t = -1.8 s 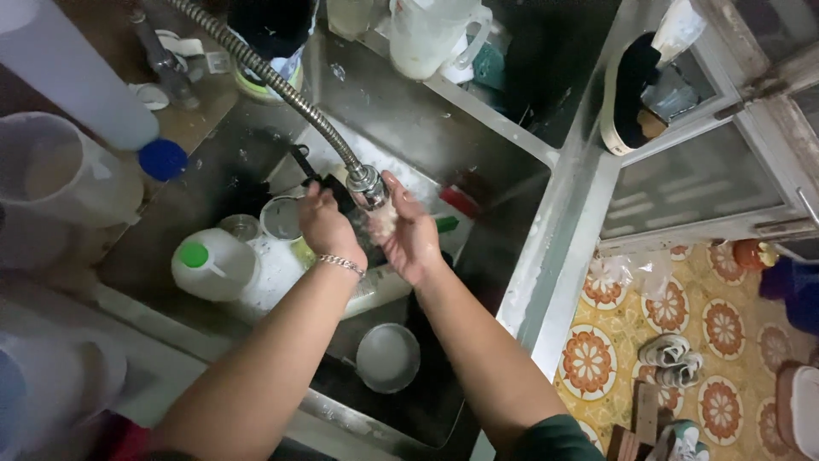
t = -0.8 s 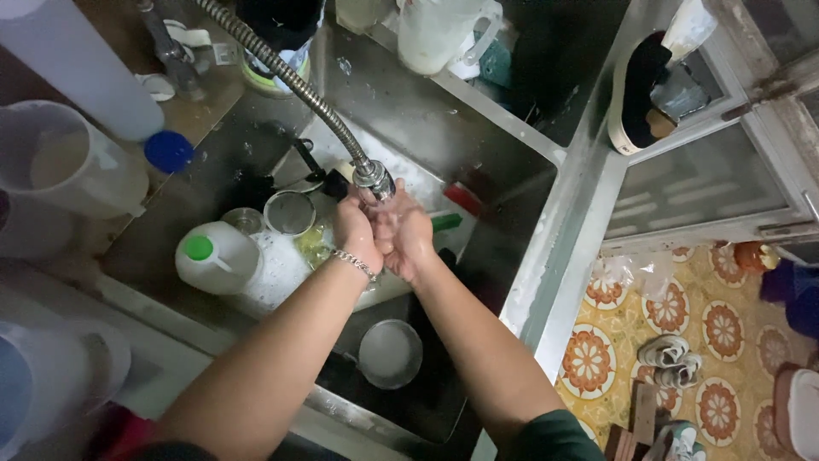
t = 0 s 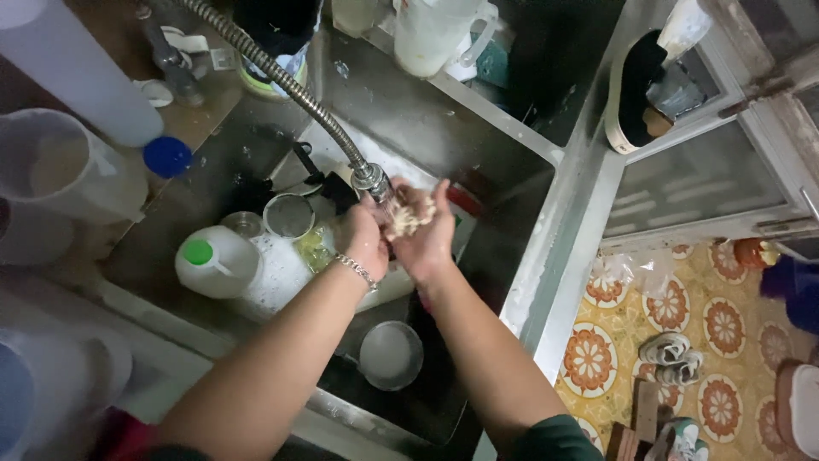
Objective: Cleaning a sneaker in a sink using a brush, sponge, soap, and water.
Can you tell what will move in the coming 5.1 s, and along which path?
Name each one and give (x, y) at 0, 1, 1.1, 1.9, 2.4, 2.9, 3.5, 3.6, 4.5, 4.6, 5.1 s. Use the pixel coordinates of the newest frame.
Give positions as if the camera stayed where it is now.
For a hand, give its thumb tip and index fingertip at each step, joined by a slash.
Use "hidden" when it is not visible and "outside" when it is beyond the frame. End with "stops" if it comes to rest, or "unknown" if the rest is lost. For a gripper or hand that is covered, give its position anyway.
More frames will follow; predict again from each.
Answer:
bunched cream shoelace: (408, 218) (454, 202) (418, 202) (382, 213) (387, 219) (386, 213) (403, 224) (402, 224) (389, 225) stops
left hand: (382, 197)/(393, 197) (453, 226)/(433, 191) (428, 215)/(413, 203) (403, 215)/(386, 209) (355, 200)/(364, 191) (343, 179)/(376, 194) (345, 175)/(379, 211) (341, 175)/(376, 211) (357, 184)/(382, 203) (359, 184)/(382, 202) (363, 199)/(378, 211)
right hand: (451, 176)/(412, 200) (503, 183)/(445, 153) (446, 177)/(413, 177) (399, 181)/(379, 190) (399, 184)/(380, 199) (399, 180)/(380, 202) (415, 181)/(383, 187) (415, 182)/(384, 189) (411, 173)/(383, 196) (404, 174)/(380, 195) (403, 192)/(387, 196)

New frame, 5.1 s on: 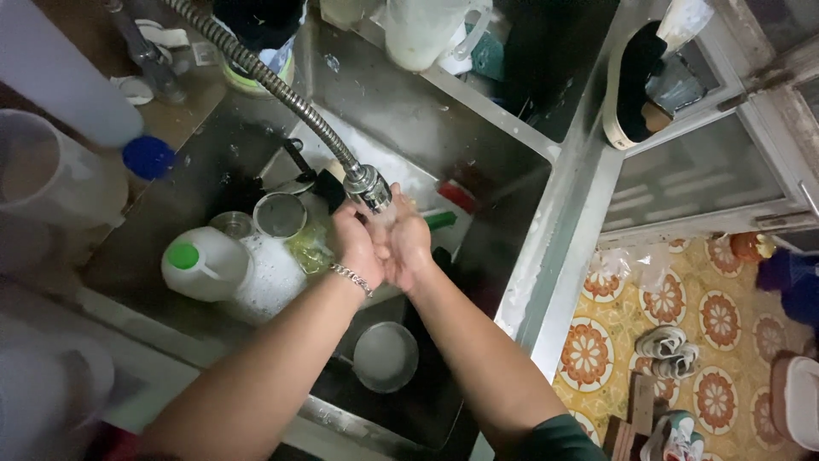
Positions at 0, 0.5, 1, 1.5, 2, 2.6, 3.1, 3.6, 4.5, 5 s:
bunched cream shoelace: (381, 224) (387, 227) (383, 228) (337, 194) (318, 187) hidden hidden hidden hidden hidden
black sneaker with cream sole: hidden hidden hidden hidden hidden (441, 247) (429, 257) (427, 261) (455, 246) (445, 238)
left hand: (355, 199)/(371, 210) (374, 201)/(385, 205) (371, 197)/(376, 211) (307, 154)/(331, 187) (285, 167)/(315, 187) (355, 194)/(353, 187) (335, 171)/(346, 169) (368, 179)/(376, 184) (362, 209)/(359, 213) (373, 253)/(369, 252)
right hand: (396, 191)/(380, 195) (402, 187)/(379, 203) (398, 180)/(374, 195) (416, 236)/(422, 220) (410, 224)/(420, 227) (479, 291)/(474, 286) (480, 293)/(474, 297) (481, 292)/(476, 300) (462, 277)/(497, 247) (427, 258)/(491, 235)

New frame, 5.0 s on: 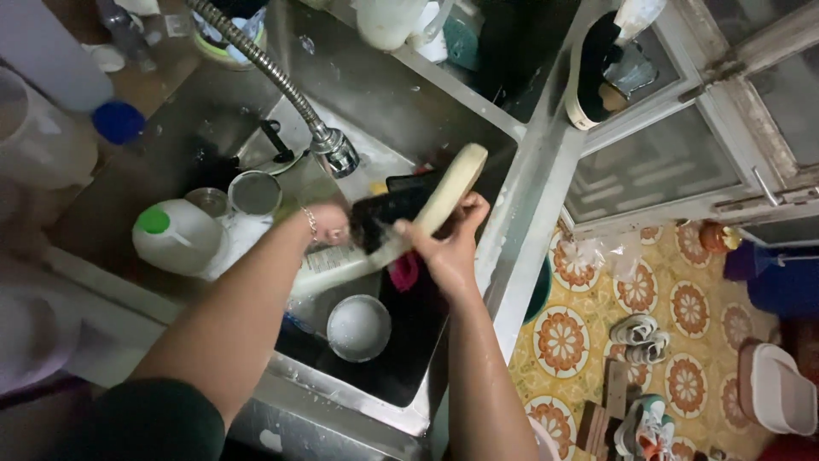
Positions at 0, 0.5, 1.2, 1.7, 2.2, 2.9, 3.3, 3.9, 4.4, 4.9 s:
bunched cream shoelace: hidden hidden (324, 192) (367, 180) (373, 184) hidden hidden hidden (337, 209) hidden
black sneaker with cream sole: (416, 207) (358, 215) (384, 207) (373, 235) (372, 226) (364, 229) (377, 225) (365, 230) (349, 238) (347, 226)
left hand: (352, 235)/(347, 235) (301, 210)/(292, 217) (330, 178)/(333, 189) (364, 178)/(354, 169) (363, 228)/(368, 214) (362, 222)/(376, 219) (370, 230)/(374, 236) (336, 228)/(337, 214) (316, 234)/(339, 215) (314, 221)/(340, 206)
right hand: (399, 225)/(460, 205) (373, 171)/(406, 187) (402, 175)/(428, 185) (405, 195)/(389, 197) (395, 183)/(377, 189) (384, 178)/(379, 201) (398, 178)/(387, 196) (385, 172)/(386, 202) (373, 175)/(349, 192) (344, 188)/(353, 194)

